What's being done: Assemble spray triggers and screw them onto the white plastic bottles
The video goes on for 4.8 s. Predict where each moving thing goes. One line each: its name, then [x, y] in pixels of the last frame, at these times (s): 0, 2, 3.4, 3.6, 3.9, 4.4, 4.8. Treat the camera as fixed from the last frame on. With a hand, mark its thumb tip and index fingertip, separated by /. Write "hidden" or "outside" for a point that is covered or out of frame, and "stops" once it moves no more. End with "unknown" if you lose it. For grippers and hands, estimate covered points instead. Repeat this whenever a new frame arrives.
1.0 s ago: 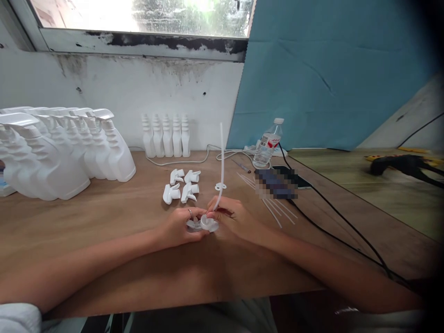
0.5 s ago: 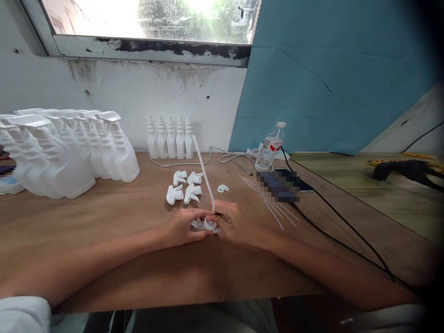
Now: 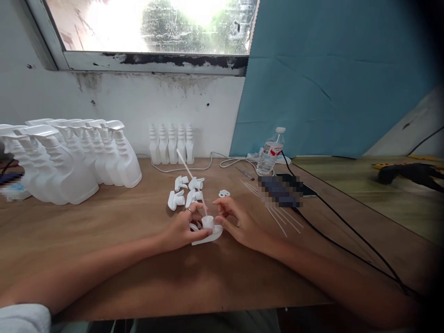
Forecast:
white spray trigger head: [207, 231] [398, 124] hidden hidden [244, 141] [230, 152] [234, 149]
white plastic bottle: [155, 146] [175, 148] [212, 174] [220, 187] [225, 205] [224, 209] [221, 205]
thin plastic dip tube: [192, 179] [281, 121] hidden hidden hidden hidden hidden
left hand: [211, 233]/[207, 214] [166, 162]/[164, 148] [191, 189]/[196, 171] [200, 203]/[203, 184] [211, 221]/[213, 205] [209, 186]/[208, 163] [253, 142]/[244, 148]
right hand: [217, 220]/[214, 210] [434, 115]/[382, 109] unknown

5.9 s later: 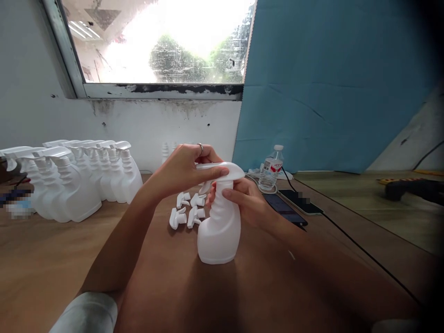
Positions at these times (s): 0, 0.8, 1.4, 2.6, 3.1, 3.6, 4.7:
white spray trigger head: [223, 173] [224, 174] [223, 174] [234, 178] [208, 171] [72, 140] [76, 153]
white plastic bottle: [219, 231] [219, 232] [218, 232] [229, 238] [215, 230] [92, 189] [94, 192]
left hand: [228, 169]/[221, 171] [229, 171]/[221, 173] [229, 173]/[221, 175] [233, 175]/[237, 171] [202, 172]/[197, 173] [75, 144]/[64, 149] [86, 158]/[67, 160]
right hand: [222, 191]/[216, 189] [223, 192]/[215, 192] [226, 189]/[217, 191] [222, 200]/[215, 200] [224, 204]/[207, 177] [238, 209]/[231, 192] [244, 209]/[240, 205]

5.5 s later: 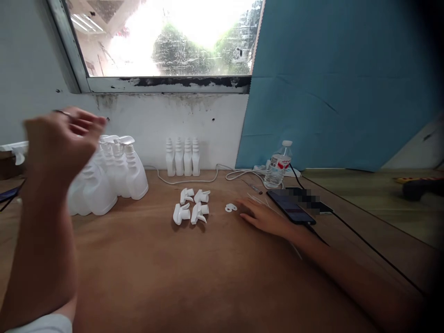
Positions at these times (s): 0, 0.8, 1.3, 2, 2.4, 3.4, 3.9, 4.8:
white spray trigger head: [181, 214] [183, 215] [189, 221] [209, 249] [209, 250] [209, 254] [210, 246] [211, 249]
small white gasket ring: hidden hidden [239, 213] [212, 243] hidden hidden hidden hidden
left hand: [125, 133]/[120, 133] [186, 221]/[190, 207] [187, 227]/[190, 213] [206, 256]/[209, 235] [205, 256]/[210, 249] [205, 256]/[210, 255] [204, 254]/[206, 244] [211, 259]/[215, 250]
right hand: [243, 215]/[235, 204] [238, 214]/[231, 210] [239, 212]/[236, 212] [224, 245]/[212, 247] [223, 250]/[213, 250] [219, 256]/[206, 244] [239, 216]/[235, 217] [254, 206]/[259, 209]

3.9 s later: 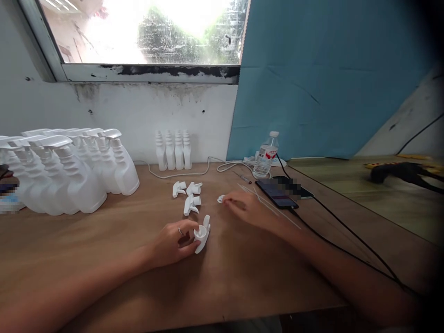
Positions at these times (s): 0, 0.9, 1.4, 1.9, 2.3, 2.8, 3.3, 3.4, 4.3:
white spray trigger head: [202, 234] [203, 236] [204, 237] [204, 237] [205, 237] [206, 239] [211, 215] [217, 206] [254, 171]
thin plastic dip tube: hidden [242, 177] [251, 188] [241, 190] [234, 191] [229, 206] [158, 168] [159, 170] [222, 138]
left hand: [196, 242]/[198, 233] [203, 245]/[207, 237] [204, 246]/[208, 237] [204, 247]/[210, 236] [206, 248]/[213, 237] [207, 247]/[213, 236] [210, 221]/[212, 210] [216, 215]/[218, 205] [163, 147]/[153, 140]
right hand: [229, 204]/[225, 206] [243, 194]/[247, 197] [218, 217]/[217, 217] [213, 222]/[209, 225] [208, 225]/[211, 234] [208, 229]/[210, 238] [220, 205]/[215, 209] [224, 202]/[214, 206] [256, 168]/[250, 167]

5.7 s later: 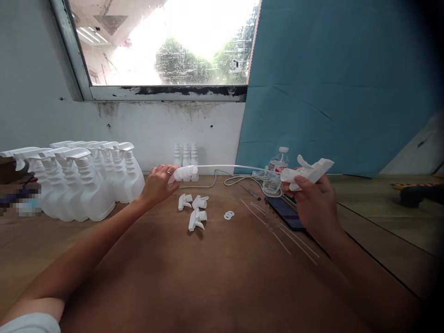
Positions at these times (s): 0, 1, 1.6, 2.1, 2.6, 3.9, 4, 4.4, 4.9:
white spray trigger head: [305, 173] [293, 174] [237, 164] [221, 170] [218, 176] [222, 178] stops
white plastic bottle: [180, 174] [190, 183] [219, 230] [224, 239] [218, 240] [211, 239] [212, 240] [215, 242] [226, 239]
thin plastic dip tube: [237, 166] [239, 179] hidden hidden hidden hidden hidden hidden hidden
left hand: [175, 181]/[180, 170] [184, 192]/[191, 180] [213, 227]/[217, 219] [217, 233]/[220, 226] [217, 233]/[222, 224] [230, 172]/[218, 178] [231, 172]/[218, 179] [229, 172]/[215, 178] [231, 174]/[211, 180]
right hand: [293, 177]/[297, 172] [280, 182]/[285, 171] [240, 182]/[236, 167] [224, 189]/[222, 179] [219, 192]/[216, 184] [222, 193]/[212, 195] [216, 197]/[212, 199] [218, 196]/[213, 197] [227, 191]/[213, 197]

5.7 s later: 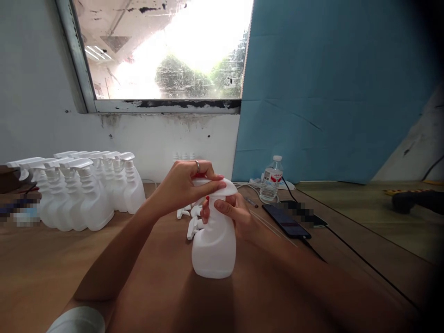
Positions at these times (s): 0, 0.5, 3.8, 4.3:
white spray trigger head: [219, 189] [218, 185] hidden [92, 164]
white plastic bottle: [214, 246] [216, 245] [109, 206] [109, 206]
left hand: [225, 181]/[210, 188] [208, 174]/[210, 176] [132, 162]/[122, 158] [186, 215]/[192, 199]
right hand: [215, 201]/[208, 208] [209, 210]/[201, 207] [284, 153]/[279, 151] [239, 210]/[240, 213]

